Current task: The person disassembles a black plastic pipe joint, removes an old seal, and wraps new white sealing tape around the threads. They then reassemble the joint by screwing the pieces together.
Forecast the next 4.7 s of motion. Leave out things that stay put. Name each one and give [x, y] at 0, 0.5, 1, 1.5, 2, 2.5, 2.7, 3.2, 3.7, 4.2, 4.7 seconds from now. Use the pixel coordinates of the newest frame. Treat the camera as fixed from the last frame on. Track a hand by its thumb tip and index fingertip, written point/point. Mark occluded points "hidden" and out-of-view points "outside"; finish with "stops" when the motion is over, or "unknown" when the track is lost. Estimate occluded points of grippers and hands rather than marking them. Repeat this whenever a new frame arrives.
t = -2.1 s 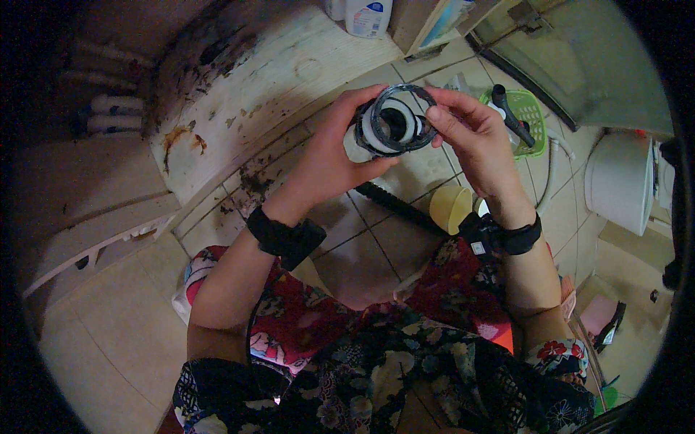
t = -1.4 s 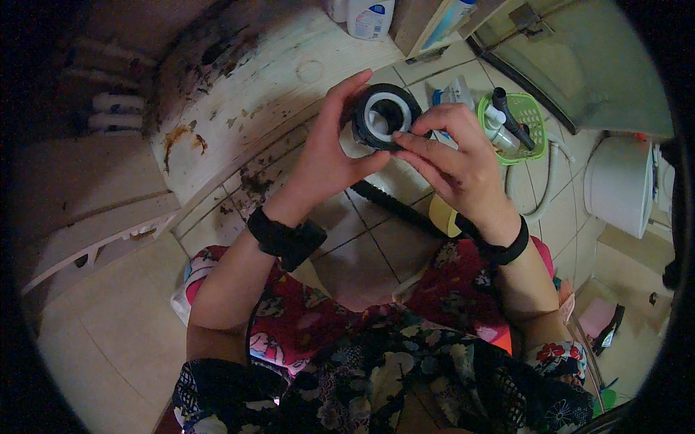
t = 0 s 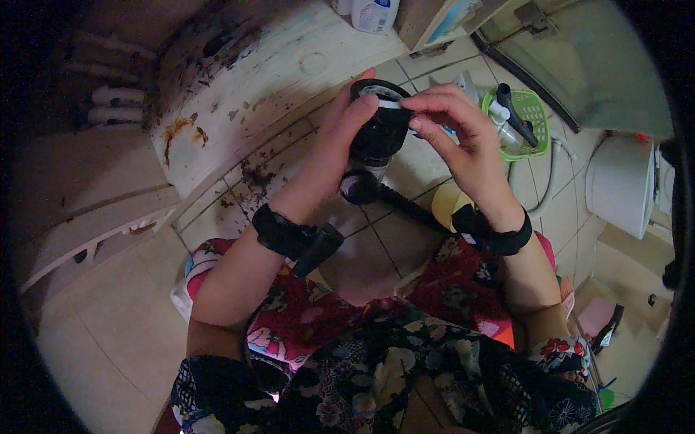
black and clear plastic pipe joint: [378, 132] [382, 134] [378, 138] [387, 124] [393, 106] [379, 84] [380, 85] [371, 86] [370, 84] [381, 97] [380, 109]
black rubber seal ring: [381, 100] [391, 107] [385, 111] [397, 118] [411, 121] [406, 124] [409, 129] [405, 129] [401, 130] [394, 134] [383, 128]
left hand: [370, 93]/[376, 77] [382, 102]/[387, 79] [386, 106]/[387, 95] [413, 156]/[390, 88] [413, 144]/[374, 63] [397, 133]/[392, 59] [397, 140]/[403, 66] [396, 132]/[401, 81] [395, 137]/[398, 92] [395, 124]/[398, 98] [370, 100]/[382, 91]
right hand: [413, 126]/[407, 110] [417, 134]/[410, 111] [411, 136]/[409, 119] [409, 128]/[384, 121] [409, 121]/[409, 75] [415, 143]/[412, 91] [416, 136]/[414, 106] [411, 129]/[411, 114] [419, 132]/[429, 120] [414, 123]/[419, 114] [411, 122]/[411, 111]

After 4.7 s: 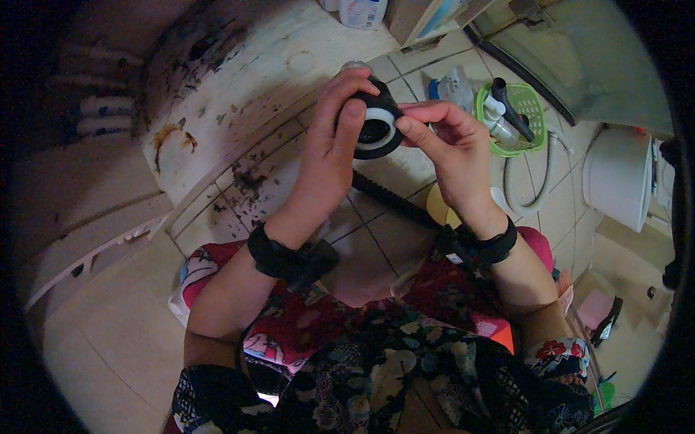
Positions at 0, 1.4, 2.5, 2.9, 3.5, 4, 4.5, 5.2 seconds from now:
black and clear plastic pipe joint: [369, 111] [356, 109] [372, 123] [366, 131] [366, 124] [369, 112] [391, 125] [392, 141]
black rubber seal ring: [374, 130] [354, 123] [373, 119] [362, 111] [365, 115] [365, 104] [363, 126] hidden
left hand: [358, 102]/[372, 92] [360, 100]/[351, 92] [357, 90]/[365, 96] [342, 87]/[367, 104] [339, 90]/[367, 106] [340, 83]/[360, 93] [386, 155]/[400, 91] [380, 156]/[366, 63]
right hand: [403, 123]/[402, 111] [386, 129]/[391, 123] [394, 102]/[390, 94] [380, 122]/[374, 100] [383, 123]/[375, 95] [373, 116]/[365, 93] [385, 147]/[374, 104] [402, 170]/[404, 102]

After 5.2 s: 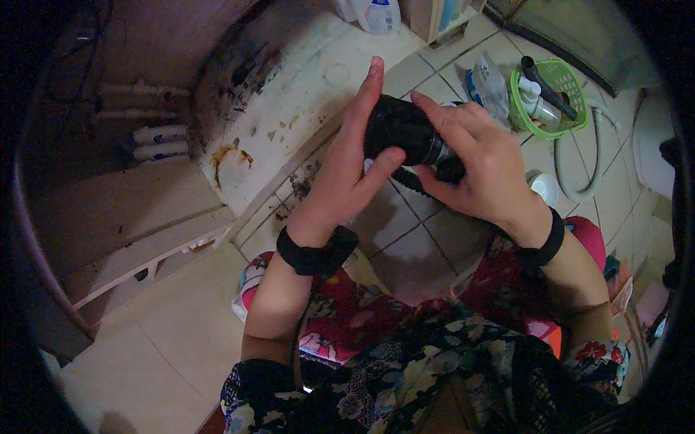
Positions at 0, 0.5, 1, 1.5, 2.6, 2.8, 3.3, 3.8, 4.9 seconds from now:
black and clear plastic pipe joint: [415, 137] [411, 150] [410, 152] [414, 156] [415, 130] [411, 128] [410, 132] [404, 142] [402, 144]
left hand: [404, 153]/[375, 69] [400, 146]/[391, 83] [396, 132]/[397, 91] [377, 121]/[404, 96] [349, 112]/[384, 101] [345, 109]/[380, 100] [344, 103]/[384, 101] [336, 110]/[376, 124] [347, 127]/[387, 120]
right hand: [435, 165]/[419, 98] [422, 173]/[411, 103] [415, 176]/[412, 108] [422, 180]/[404, 146] [422, 134]/[419, 86] [416, 126]/[422, 87] [412, 134]/[424, 101] [403, 145]/[430, 104] [402, 178]/[372, 133]

